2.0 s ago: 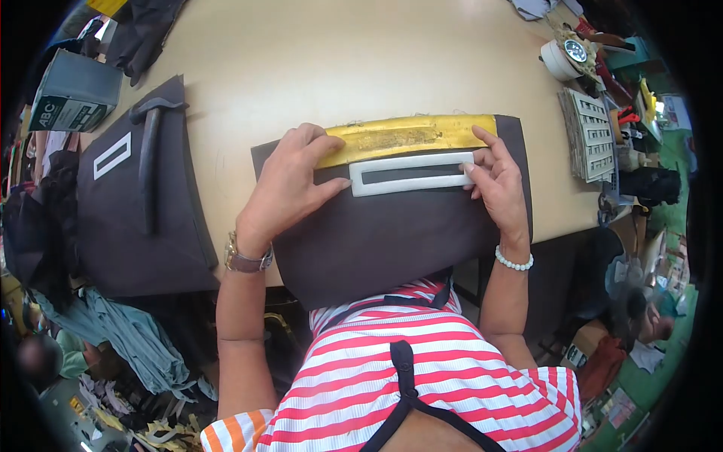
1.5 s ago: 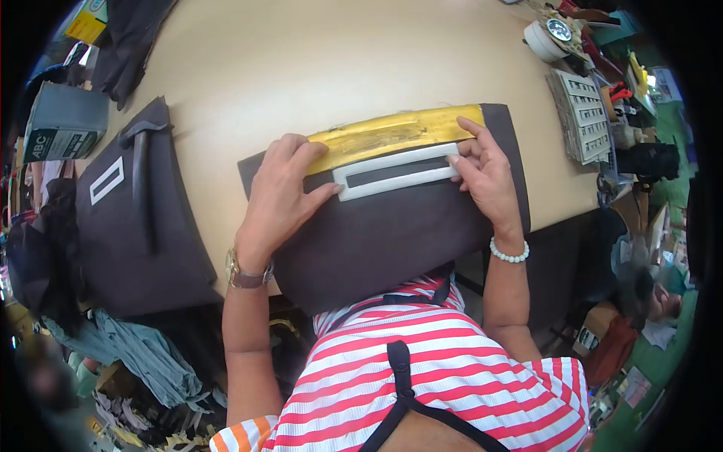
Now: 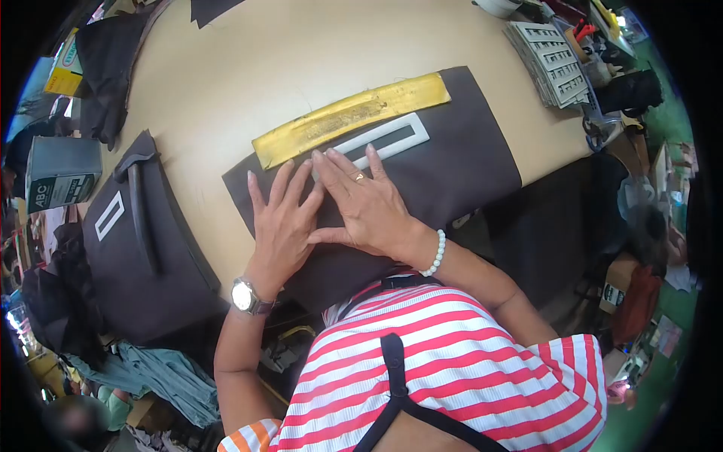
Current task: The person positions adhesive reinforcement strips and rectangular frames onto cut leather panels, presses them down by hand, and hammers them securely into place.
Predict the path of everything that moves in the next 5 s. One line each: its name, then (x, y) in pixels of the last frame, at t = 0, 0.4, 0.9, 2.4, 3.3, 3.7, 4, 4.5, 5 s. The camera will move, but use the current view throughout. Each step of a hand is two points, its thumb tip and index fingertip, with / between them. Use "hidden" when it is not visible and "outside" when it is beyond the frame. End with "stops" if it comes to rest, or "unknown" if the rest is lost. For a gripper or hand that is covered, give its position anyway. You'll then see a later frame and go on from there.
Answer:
white rectangular frame: (371, 147) (371, 147) (371, 147) (187, 263) (82, 233) (109, 218) stops
dark brown leather panel: (382, 192) (382, 192) (382, 192) (240, 267) (142, 264) (159, 254) (158, 254) (149, 258) (152, 259)
claw hammer: (137, 201) (137, 201) (137, 201) (137, 201) hidden hidden hidden hidden (135, 183)
left hand: (312, 211)/(322, 179) (307, 204)/(323, 176) (305, 209)/(330, 180) (165, 341)/(151, 333) (65, 271)/(59, 259) (97, 251)/(91, 252) (96, 245)/(90, 245) (108, 209)/(94, 213) (115, 203)/(99, 212)
right hand: (311, 240)/(321, 158) (376, 177)/(408, 109) (345, 204)/(348, 168) (328, 106)/(331, 92) (140, 203)/(120, 176) (152, 179)/(137, 155) (152, 187)/(135, 160) (152, 165)/(145, 141) (155, 219)/(143, 218)

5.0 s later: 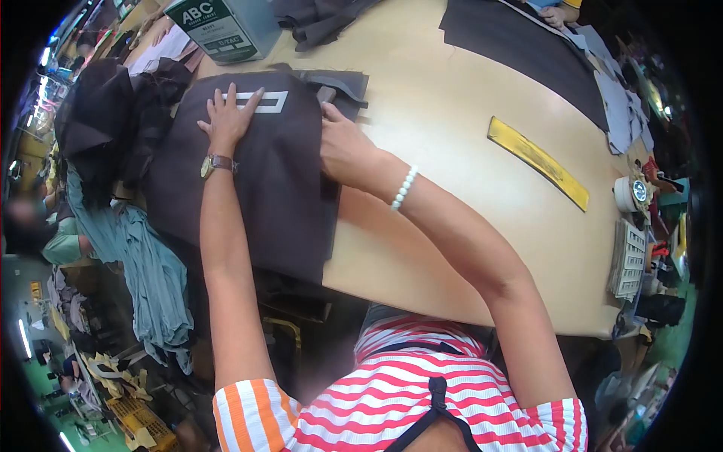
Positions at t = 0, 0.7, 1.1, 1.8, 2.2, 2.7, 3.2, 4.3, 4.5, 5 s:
claw hammer: (322, 104) (366, 91) (291, 136) (322, 119) stops
dark brown leather panel: hidden hidden hidden (538, 386) (538, 386) (538, 386) (543, 391) (586, 336) (561, 292) (508, 314)
left hand: (262, 96)/(231, 86) (269, 95)/(229, 85) (256, 102)/(234, 84) (232, 85)/(209, 75) (231, 88)/(212, 75) (395, 136)/(382, 96) (566, 353)/(581, 342) (617, 287)/(623, 282) (539, 205)/(543, 198) (400, 252)/(396, 231)
right hand: (313, 151)/(300, 139) (335, 141)/(333, 133) (278, 163)/(278, 158) (497, 274)/(515, 257) (532, 339)/(550, 334) (548, 332)/(555, 329) (563, 344)/(563, 342) (610, 341)/(614, 328) (608, 319)/(614, 304) (602, 328)/(602, 323)

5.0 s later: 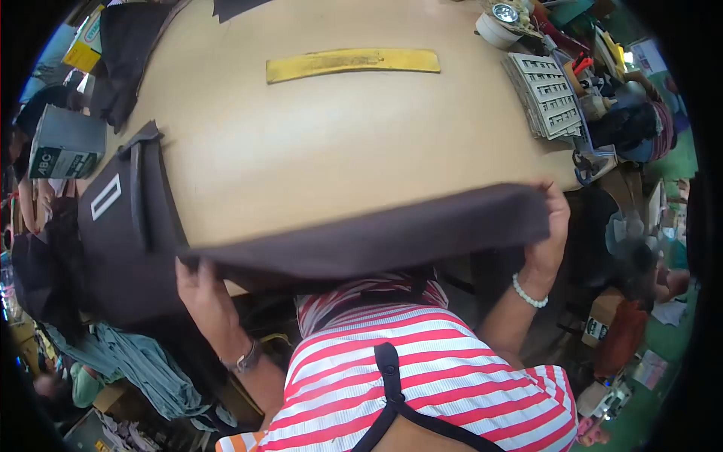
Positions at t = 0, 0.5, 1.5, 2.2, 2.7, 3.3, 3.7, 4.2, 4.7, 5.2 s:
yellow template strip: (354, 61) (354, 61) (354, 61) (331, 62) (346, 182) (338, 167) (330, 159) (335, 147) stops
dark brown leather panel: (367, 240) (361, 193) (358, 209) stops
left hand: (202, 250)/(192, 235) (232, 174)/(209, 148) (352, 222)/(328, 173) (280, 227)/(248, 192) (281, 235)/(239, 200) (265, 211)/(252, 190) (262, 213)/(252, 191) (261, 206)/(255, 185) stops
right hand: (531, 188)/(529, 181) (478, 133)/(494, 111) (397, 98)/(405, 66) (324, 47)/(346, 43) (428, 156)/(446, 134) (432, 151)/(433, 138) (432, 153)/(430, 137) stops

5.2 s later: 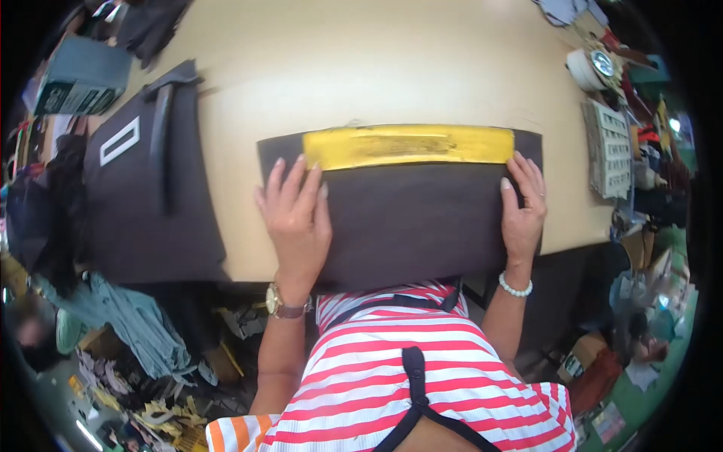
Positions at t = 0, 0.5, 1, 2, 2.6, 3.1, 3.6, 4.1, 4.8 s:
white rectangular frame: hidden hidden hidden hidden hidden (636, 167) (468, 140) (421, 183) (423, 182)
left hand: (318, 189)/(317, 166) (319, 190)/(318, 168) (317, 191)/(319, 169) (329, 184)/(348, 149) (335, 182)/(349, 147) (337, 182)/(347, 149) (334, 151)/(341, 142) (347, 180)/(343, 143) (348, 181)/(344, 144)
right hand: (508, 182)/(510, 160) (504, 183)/(510, 162) (506, 181)/(506, 161) (617, 178)/(618, 176) (607, 177)/(613, 184) (610, 178)/(623, 178) (535, 173)/(541, 143) (483, 176)/(488, 151) (480, 179)/(499, 156)

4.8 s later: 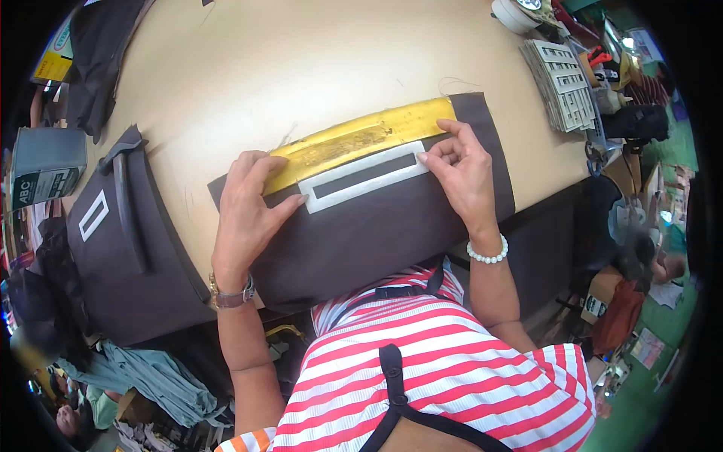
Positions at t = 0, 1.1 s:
left hand: (293, 197)/(279, 164) (285, 225)/(312, 199)
right hand: (424, 155)/(438, 127) (338, 236)/(355, 161)

